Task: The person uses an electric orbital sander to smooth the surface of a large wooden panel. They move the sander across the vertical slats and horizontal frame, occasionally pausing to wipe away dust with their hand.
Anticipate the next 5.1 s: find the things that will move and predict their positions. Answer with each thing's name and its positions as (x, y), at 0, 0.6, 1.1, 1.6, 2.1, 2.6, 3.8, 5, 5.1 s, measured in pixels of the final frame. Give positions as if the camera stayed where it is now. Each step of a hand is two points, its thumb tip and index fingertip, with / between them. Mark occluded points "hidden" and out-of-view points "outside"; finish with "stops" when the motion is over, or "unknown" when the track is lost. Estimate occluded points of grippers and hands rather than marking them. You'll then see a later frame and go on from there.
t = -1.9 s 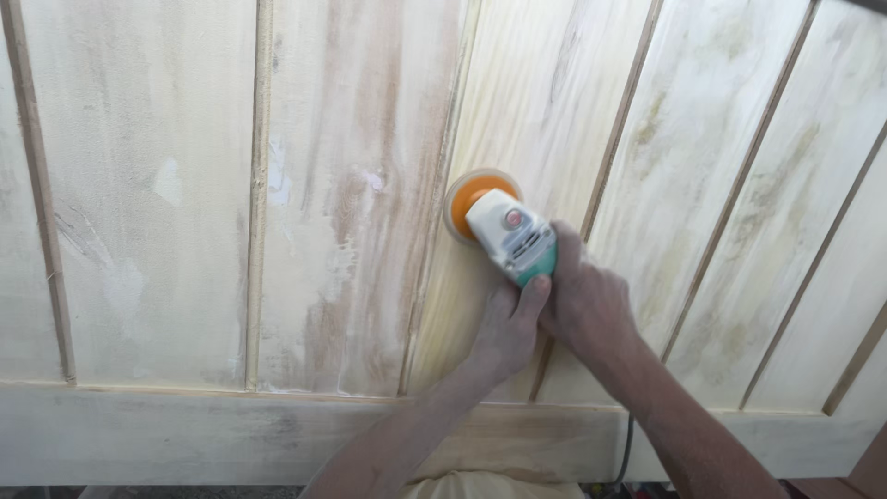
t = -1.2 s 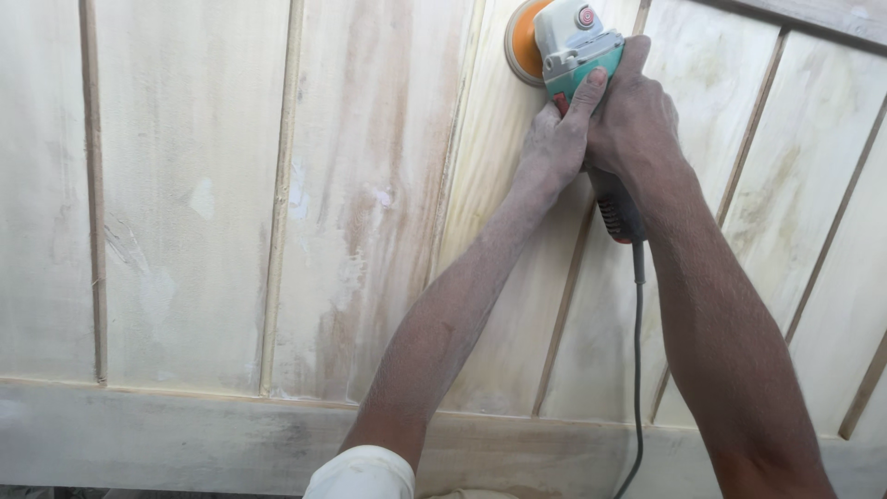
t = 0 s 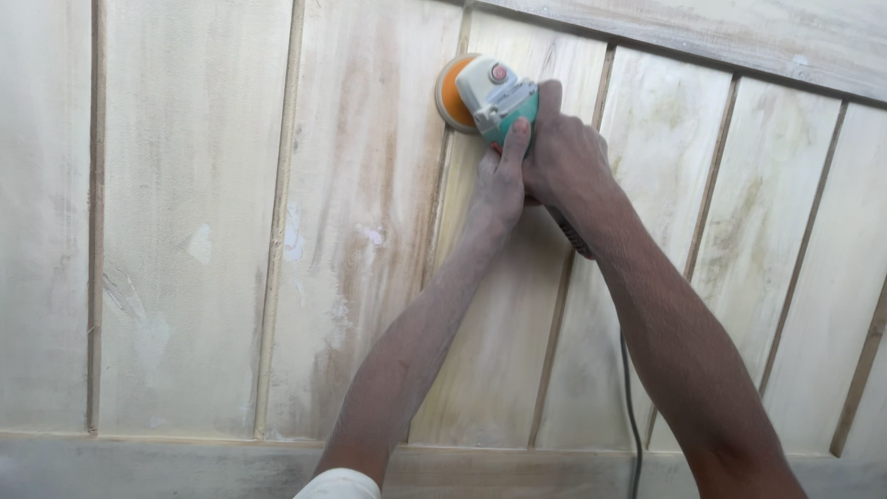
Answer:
teal and white corded sander with orange disc: (503, 107) (581, 69) (506, 39) (541, 74) (586, 183) (591, 441) outside outside (552, 476)
left hand: (517, 123)/(522, 138) (598, 82)/(583, 113) (516, 56)/(522, 85) (557, 86)/(556, 112) (608, 200)/(583, 203) (618, 492)/(599, 444) outside outside outside/(574, 486)
right hand: (505, 146)/(546, 104) (570, 114)/(625, 65) (502, 88)/(547, 43) (541, 112)/(582, 72) (573, 214)/(624, 177) (586, 479)/(624, 430) outside outside/(583, 486) outside/(586, 461)

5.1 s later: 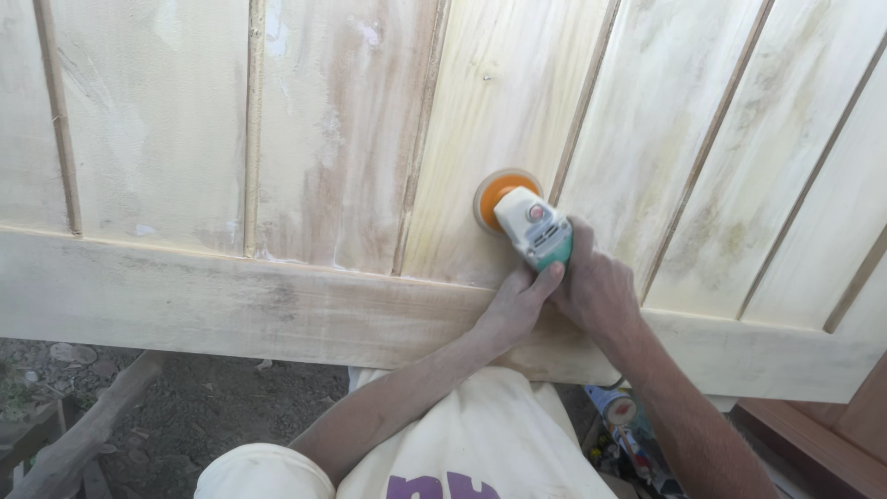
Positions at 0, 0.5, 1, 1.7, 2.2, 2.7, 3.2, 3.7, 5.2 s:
teal and white corded sander with orange disc: (538, 233) (588, 49) outside (467, 266) (491, 196) (460, 255) (508, 69) outside outside
left hand: (558, 266)/(558, 252) (498, 255)/(509, 201) (434, 25)/outside (486, 299)/(492, 283) (507, 233)/(512, 223) (486, 288)/(496, 273) (532, 94)/(528, 96) outside (510, 14)/outside
right hand: (542, 270)/(576, 220) (573, 111)/(633, 36) (569, 35)/outside (487, 300)/(505, 250) (502, 245)/(531, 189) (494, 295)/(501, 233) (515, 125)/(560, 53) outside outside

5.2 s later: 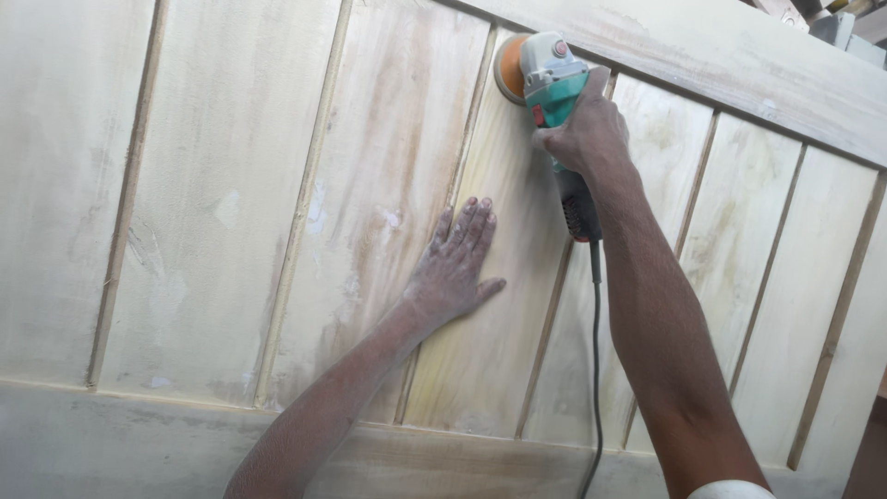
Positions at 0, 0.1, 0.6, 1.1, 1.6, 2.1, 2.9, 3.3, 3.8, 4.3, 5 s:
teal and white corded sander with orange disc: (557, 86) (570, 97) (535, 256) (447, 435) (407, 478) (411, 471) (422, 480) (415, 479) (376, 479) (326, 477) (346, 448)
left hand: (502, 283)/(488, 214) (504, 311)/(491, 244) (533, 463)/(519, 414) (457, 489)/(461, 468) outside/(429, 493) outside/(436, 494) outside/(449, 492) outside/(443, 490) outside/(411, 480) outside/(368, 468) (365, 483)/(388, 450)
right hand: (544, 141)/(587, 87) (558, 148)/(603, 98) (535, 306)/(573, 255) (451, 470)/(476, 419) outside/(431, 465) outside/(439, 459) outside/(448, 461) outside/(444, 460) outside/(399, 462) outside/(347, 457) outside/(373, 436)

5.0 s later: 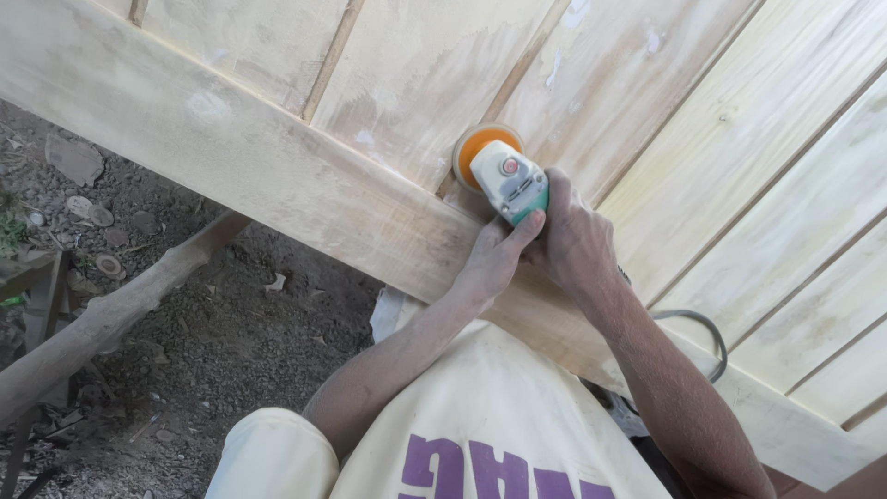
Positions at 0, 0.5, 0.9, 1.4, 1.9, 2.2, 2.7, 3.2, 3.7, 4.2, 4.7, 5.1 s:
teal and white corded sander with orange disc: (514, 189) (492, 201) (520, 157) (569, 117) (637, 37) outside outside outside outside outside outside outside
left hand: (535, 217)/(540, 214) (519, 226)/(525, 221) (548, 183)/(554, 186) (600, 139)/(595, 142) (668, 60)/(642, 79) (711, 10)/(670, 47) outside outside outside outside outside outside
right hand: (518, 251)/(550, 182) (513, 253)/(534, 184) (533, 212)/(562, 141) (569, 166)/(610, 100) (617, 87)/(681, 22) (651, 47)/outside outside outside outside outside outside outside

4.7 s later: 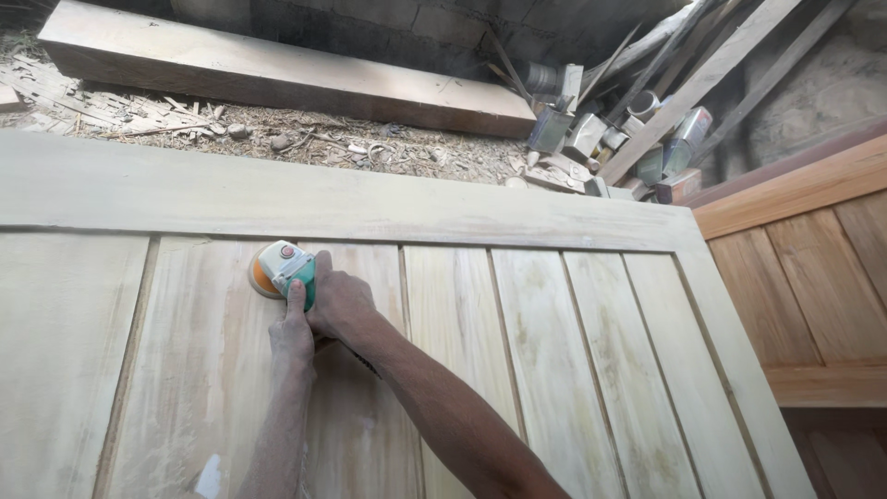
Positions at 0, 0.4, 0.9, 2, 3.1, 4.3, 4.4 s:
teal and white corded sander with orange disc: (292, 272) (360, 276) (400, 343) (399, 365) (376, 270) (405, 398) (401, 375)
left hand: (295, 280)/(308, 300) (366, 283)/(376, 299) (408, 355)/(418, 367) (414, 381)/(428, 381) (387, 279)/(395, 304) (423, 416)/(429, 411) (420, 392)/(430, 399)
right hand: (298, 303)/(325, 271) (364, 304)/(391, 274) (406, 374)/(427, 340) (411, 395)/(425, 348) (375, 303)/(404, 266) (416, 435)/(431, 380) (413, 411)/(428, 359)

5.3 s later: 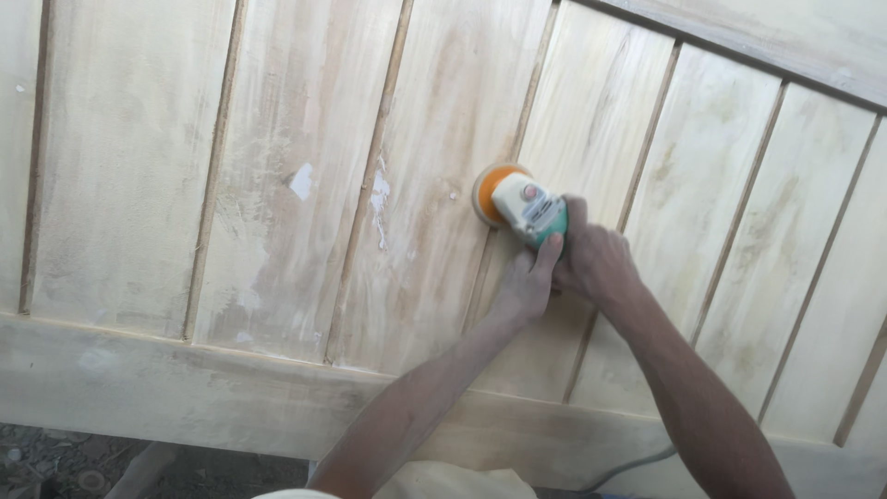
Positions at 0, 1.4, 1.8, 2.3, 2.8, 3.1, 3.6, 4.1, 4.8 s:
teal and white corded sander with orange disc: (535, 213) (571, 91) (519, 279) (542, 213) (519, 292) (531, 259) (543, 166) (479, 357) (468, 377)
left hand: (555, 238)/(552, 254) (589, 108)/(568, 137) (542, 306)/(541, 325) (561, 237)/(553, 253) (538, 319)/(539, 331) (553, 286)/(547, 289) (559, 187)/(545, 206) (499, 390)/(502, 370) (490, 409)/(497, 390)
right hand: (539, 250)/(571, 202) (561, 129)/(606, 73) (528, 310)/(552, 265) (536, 248)/(574, 202) (527, 324)/(551, 277) (536, 292)/(564, 246) (530, 202)/(574, 163) (492, 393)/(509, 338) (491, 410)/(499, 356)

